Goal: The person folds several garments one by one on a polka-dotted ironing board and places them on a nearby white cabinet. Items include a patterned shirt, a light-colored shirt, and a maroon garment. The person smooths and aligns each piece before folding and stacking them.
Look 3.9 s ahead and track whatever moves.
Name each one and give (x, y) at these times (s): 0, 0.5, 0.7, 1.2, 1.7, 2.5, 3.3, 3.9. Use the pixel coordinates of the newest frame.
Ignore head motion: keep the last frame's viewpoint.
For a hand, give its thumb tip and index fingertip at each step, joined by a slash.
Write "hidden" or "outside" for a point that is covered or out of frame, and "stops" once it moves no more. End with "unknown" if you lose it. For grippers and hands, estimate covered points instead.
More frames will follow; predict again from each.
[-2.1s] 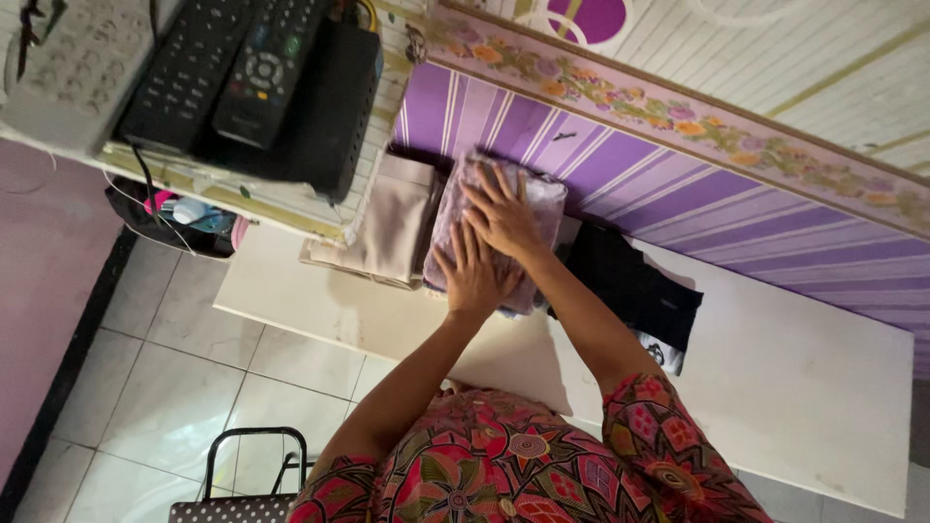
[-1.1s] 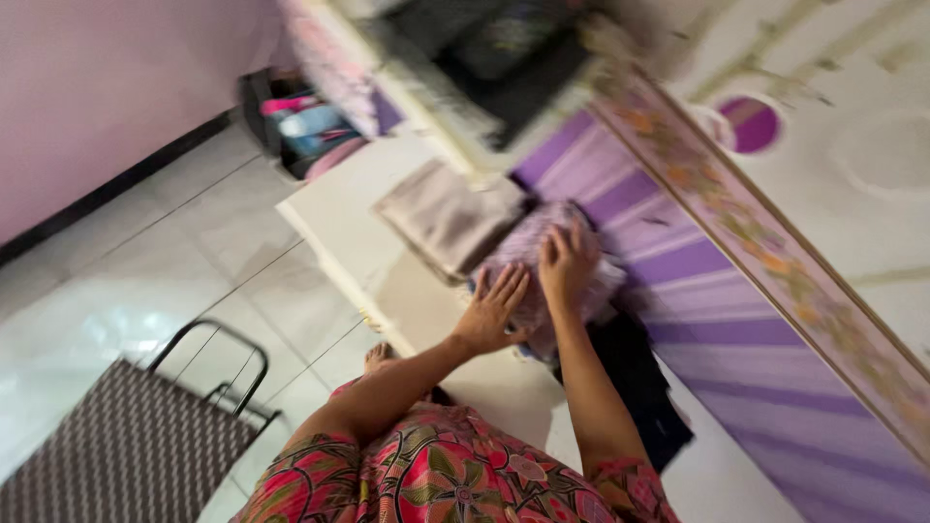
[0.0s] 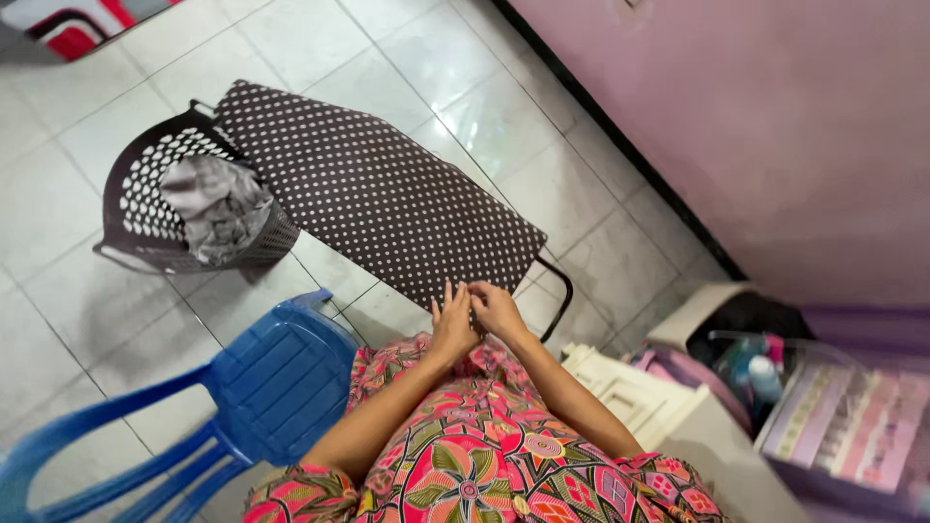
light grey floral shirt: (232, 230) (232, 230) (232, 230) (232, 230) (232, 230) (263, 208) (279, 168) (361, 177)
left hand: (479, 331)/(466, 290) (415, 284)/(408, 259) (400, 256)/(399, 233) (394, 159)/(398, 149) (376, 170)/(384, 158) (277, 220)/(258, 209) (278, 215)/(262, 195) (326, 146)/(332, 139)
right hand: (473, 295)/(468, 286) (408, 254)/(405, 249) (400, 232)/(399, 228) (396, 152)/(396, 146) (379, 167)/(386, 154) (278, 220)/(276, 214) (283, 196)/(292, 175) (461, 223)/(464, 191)

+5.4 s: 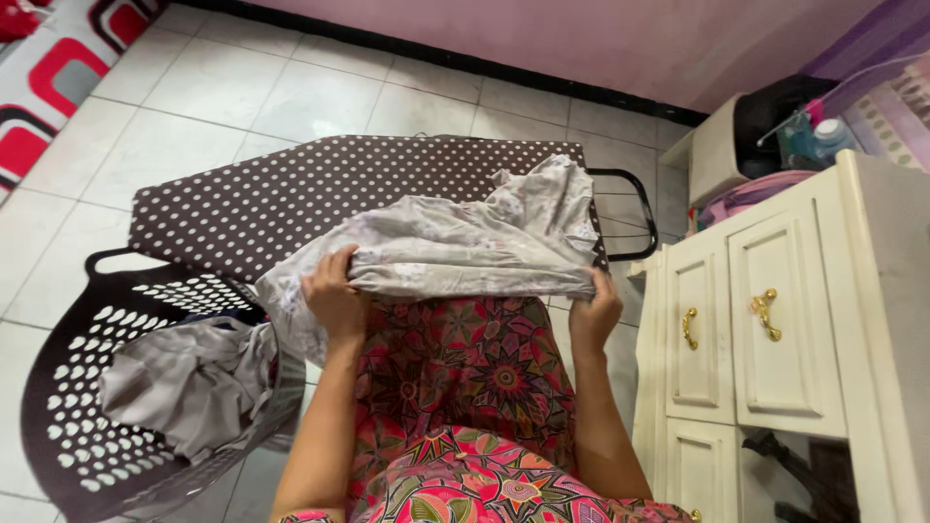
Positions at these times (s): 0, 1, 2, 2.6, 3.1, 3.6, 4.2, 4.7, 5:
light grey floral shirt: (458, 250) (421, 234) (393, 245) (405, 261) (411, 254) (395, 262) (407, 267) (422, 267) (272, 296)
left hand: (361, 260)/(353, 248) (308, 301)/(324, 299) (226, 248)/(248, 235) (291, 312)/(299, 310) (234, 304)/(261, 289) (146, 262)/(174, 229) (166, 229)/(177, 231) (203, 252)/(206, 228) (43, 350)/(18, 343)
right hand: (582, 279)/(582, 271) (462, 105)/(469, 81) (573, 193)/(567, 183) (544, 251)/(540, 268) (614, 225)/(599, 223) (676, 193)/(653, 190) (679, 182)/(690, 172) (650, 217)/(656, 214) (487, 328)/(474, 317)

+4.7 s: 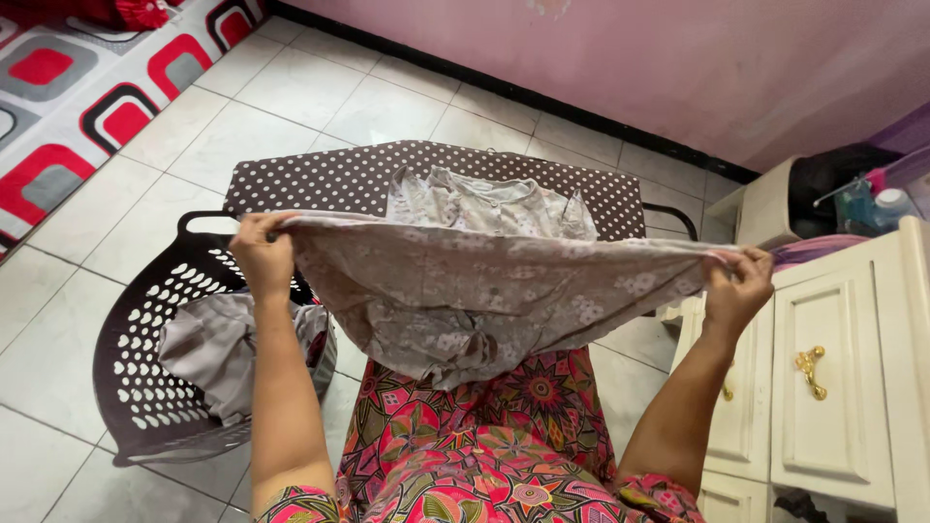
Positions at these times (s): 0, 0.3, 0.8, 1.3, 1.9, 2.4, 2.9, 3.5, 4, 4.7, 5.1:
light grey floral shirt: (487, 272) (342, 280) (218, 416) (453, 223) (486, 267) (481, 266) (498, 262) (504, 258) (506, 258) (503, 257) (495, 253)
left hand: (278, 234)/(285, 212) (120, 303)/(101, 293) (46, 346)/(28, 355) (454, 15)/outside (430, 224)/(410, 201) (385, 294)/(382, 291) (386, 330)/(377, 330) (409, 333)/(396, 324) (414, 279)/(409, 266) (420, 162)/(412, 158) (397, 180)/(411, 165)
right hand: (707, 257)/(714, 254) (534, 343)/(523, 330) (429, 437)/(424, 433) (545, 385)/(541, 365) (555, 367)/(547, 361) (582, 366)/(578, 360) (611, 381)/(619, 377) (400, 310)/(417, 297) (408, 325)/(413, 311) (423, 334)/(416, 305) (416, 355)/(398, 324)

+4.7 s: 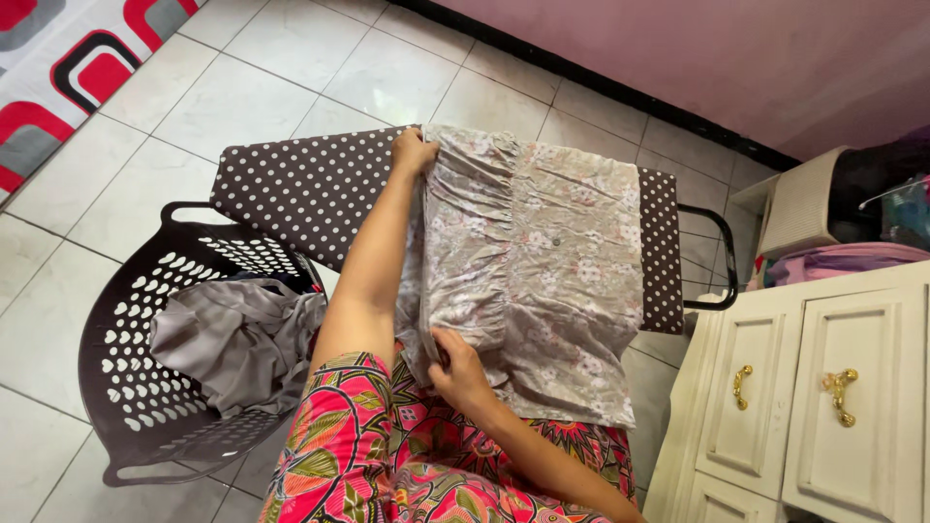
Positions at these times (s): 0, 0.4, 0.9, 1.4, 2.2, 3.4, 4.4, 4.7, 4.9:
light grey floral shirt: (526, 269) (519, 268) (518, 271) (524, 269) (528, 269) (534, 279) (525, 250) (520, 209) (517, 212)
left hand: (437, 147)/(426, 141) (409, 170)/(426, 154) (429, 137)/(413, 134) (430, 146)/(437, 121) (538, 278)/(536, 244) (415, 335)/(426, 328) (425, 250)/(429, 262) (420, 207)/(411, 179) (418, 235)/(396, 189)
right hand: (435, 363)/(428, 330) (427, 390)/(407, 354) (634, 204)/(632, 204) (640, 148)/(649, 154) (563, 276)/(579, 247) (677, 383)/(668, 380) (686, 242)/(673, 245) (635, 227)/(643, 226) (630, 249)/(637, 251)

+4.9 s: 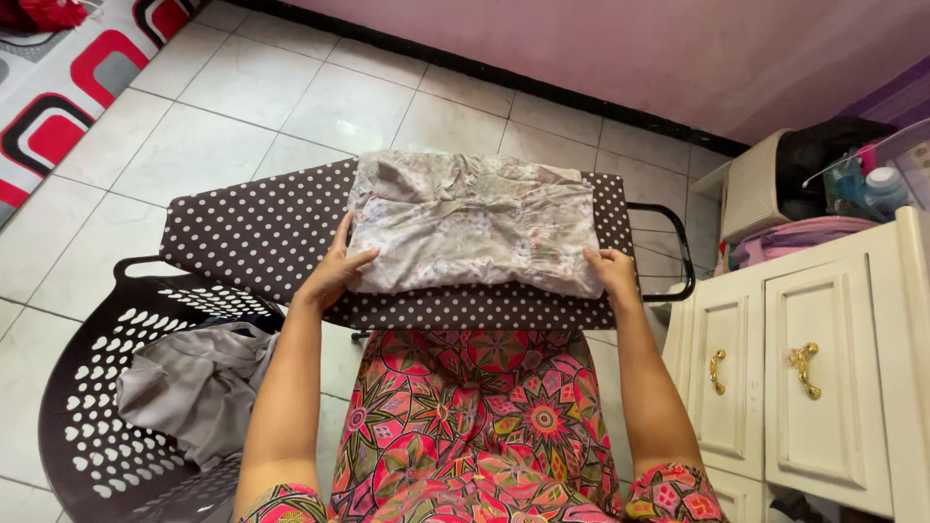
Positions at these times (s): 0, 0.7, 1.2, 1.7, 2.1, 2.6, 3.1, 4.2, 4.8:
light grey floral shirt: (472, 224) (478, 247) (475, 238) (477, 237) (479, 233) (477, 238) (465, 233) (481, 242) (484, 237)
left hand: (376, 256)/(352, 214) (361, 309)/(377, 285) (385, 281)/(388, 264) (380, 251)/(422, 249) (390, 251)/(369, 227) (390, 240)/(385, 215) (535, 203)/(546, 176) (382, 233)/(369, 235) (380, 208)/(372, 214)
right hand: (586, 247)/(595, 248) (600, 294)/(608, 298) (530, 226)/(531, 218) (468, 245)/(457, 251) (479, 275)/(476, 249) (522, 244)/(519, 229) (554, 219)/(553, 207) (614, 259)/(615, 266) (604, 220)/(607, 222)

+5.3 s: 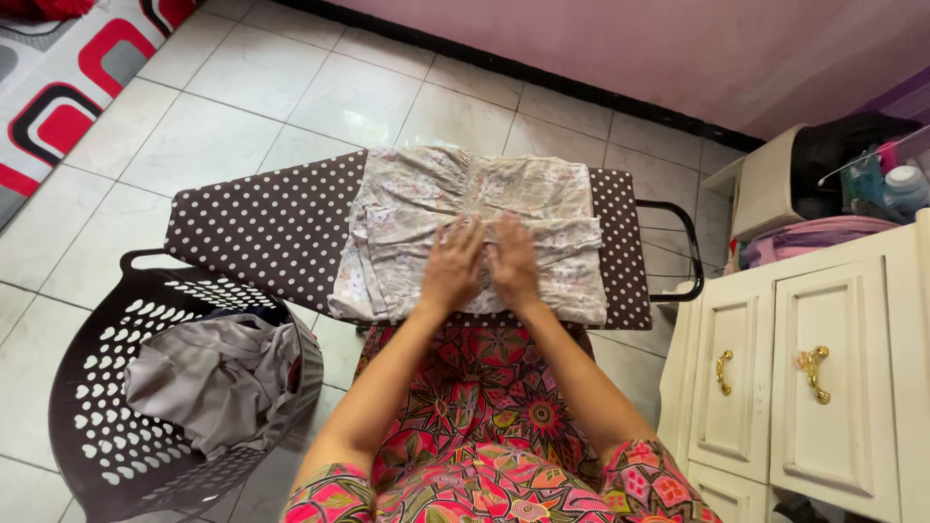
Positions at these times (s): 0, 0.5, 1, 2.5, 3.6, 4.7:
light grey floral shirt: (474, 232) (477, 237) (481, 238) (479, 245) (472, 250) (475, 281)
left hand: (487, 252)/(484, 221) (367, 246)/(336, 236) (375, 268)/(356, 276) (397, 125)/(382, 147) (363, 259)/(372, 245) (377, 232)/(371, 222)
right hand: (496, 246)/(502, 215) (592, 251)/(617, 237) (589, 279)/(607, 293) (568, 148)/(582, 168) (591, 260)/(589, 251) (448, 249)/(458, 215)

